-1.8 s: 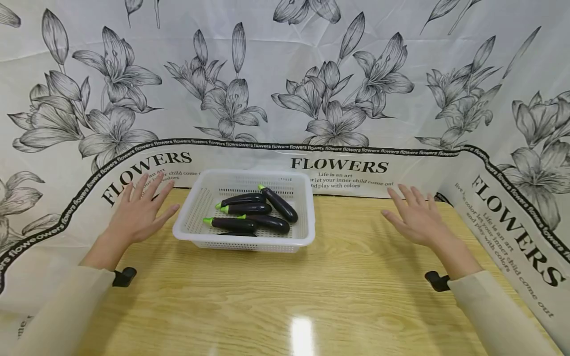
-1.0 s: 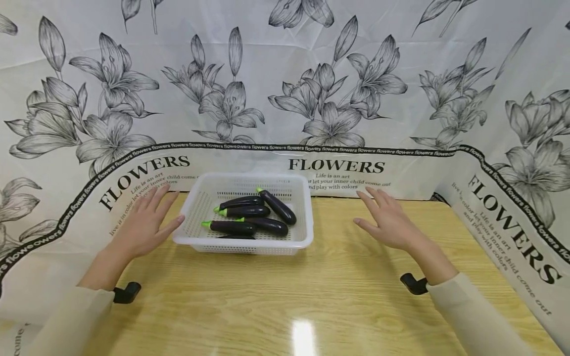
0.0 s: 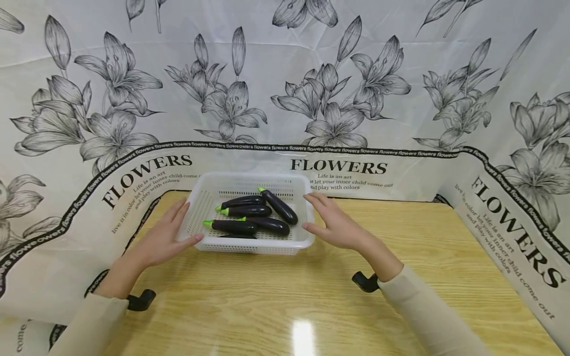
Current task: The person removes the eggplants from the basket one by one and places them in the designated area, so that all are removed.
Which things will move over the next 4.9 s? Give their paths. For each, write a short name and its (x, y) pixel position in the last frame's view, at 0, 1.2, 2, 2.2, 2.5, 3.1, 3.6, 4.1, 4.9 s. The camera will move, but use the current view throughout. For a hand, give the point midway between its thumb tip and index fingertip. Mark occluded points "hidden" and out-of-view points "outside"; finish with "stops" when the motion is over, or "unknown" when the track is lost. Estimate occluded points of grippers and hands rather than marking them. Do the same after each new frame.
dark purple eggplant: (233, 226) (233, 226) (229, 225) (229, 225) (227, 225) (229, 227) (230, 223) (241, 210) (264, 203)
right hand: (312, 209) (273, 216) (247, 220) (247, 226) (250, 228) (249, 228) (250, 224) (261, 215) (281, 214)

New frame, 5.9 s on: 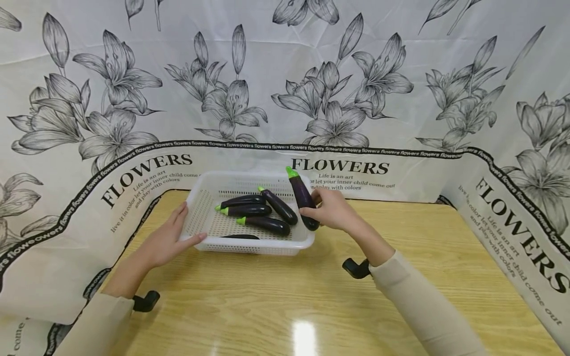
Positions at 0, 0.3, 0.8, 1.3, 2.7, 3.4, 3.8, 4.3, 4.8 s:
dark purple eggplant: (304, 200) (317, 200) (327, 206) (332, 216) (323, 225) stops
right hand: (313, 208) (323, 208) (336, 213) (341, 220) (335, 226) (334, 226) (335, 221) (340, 216) (333, 214)

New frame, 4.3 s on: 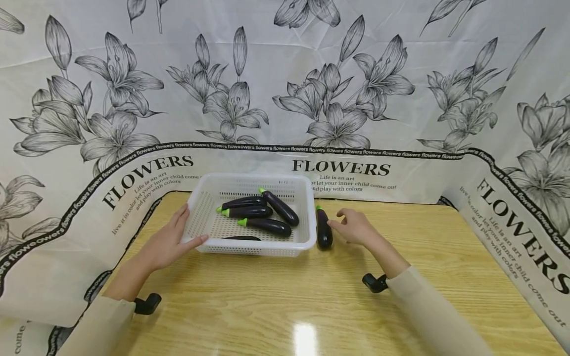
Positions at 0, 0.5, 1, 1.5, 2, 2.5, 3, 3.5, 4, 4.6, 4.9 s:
dark purple eggplant: (267, 226) (267, 226) (267, 226) (267, 226) (267, 226) (263, 224) (262, 226) (262, 228) (259, 224) (268, 217) (277, 213)
right hand: (341, 218) (334, 216) (317, 216) (291, 215) (269, 222) (271, 223) (274, 227) (274, 228) (272, 222) (280, 219) (288, 216)

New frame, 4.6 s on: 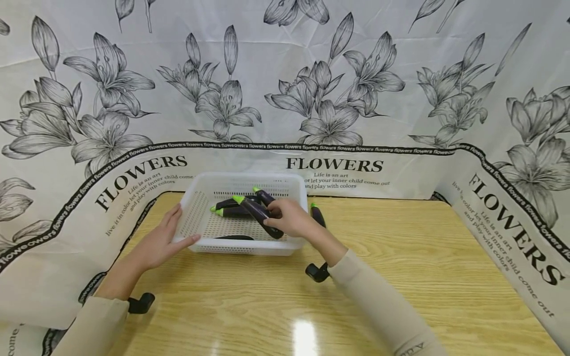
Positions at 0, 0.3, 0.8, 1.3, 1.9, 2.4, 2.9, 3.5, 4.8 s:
dark purple eggplant: (260, 216) (269, 212) (290, 205) (313, 205) (335, 211) (339, 218) (337, 223) (334, 223) (328, 220)
right hand: (273, 217) (281, 215) (303, 208) (326, 209) (346, 212) (351, 219) (349, 224) (348, 225) (339, 209)

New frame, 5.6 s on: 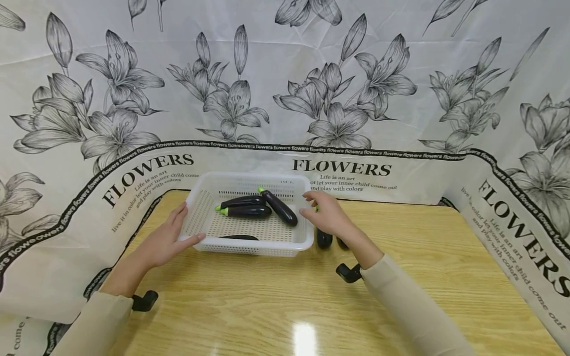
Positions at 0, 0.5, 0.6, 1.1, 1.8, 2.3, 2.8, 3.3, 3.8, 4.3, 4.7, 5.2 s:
dark purple eggplant: (280, 208) (280, 208) (280, 208) (276, 204) (275, 204) (275, 205) (271, 201) (272, 200) (275, 195) (294, 192) (313, 195) (341, 203)
right hand: (310, 202) (292, 198) (289, 199) (289, 210) (292, 214) (293, 214) (290, 212) (288, 207) (287, 202) (301, 200) (322, 202) (348, 209)

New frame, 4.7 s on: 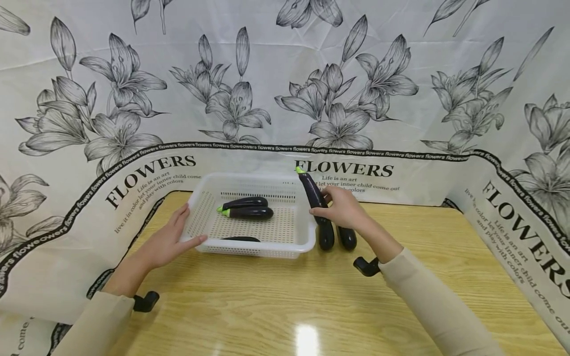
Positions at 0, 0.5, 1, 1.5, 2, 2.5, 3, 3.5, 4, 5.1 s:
dark purple eggplant: (314, 196) (343, 204) (357, 212) (367, 220) (367, 224) (366, 224) (366, 224) (364, 225) (362, 227) (360, 228)
right hand: (324, 203) (350, 211) (364, 218) (375, 223) (376, 227) (374, 230) (376, 229) (377, 227) (377, 227) (370, 224)

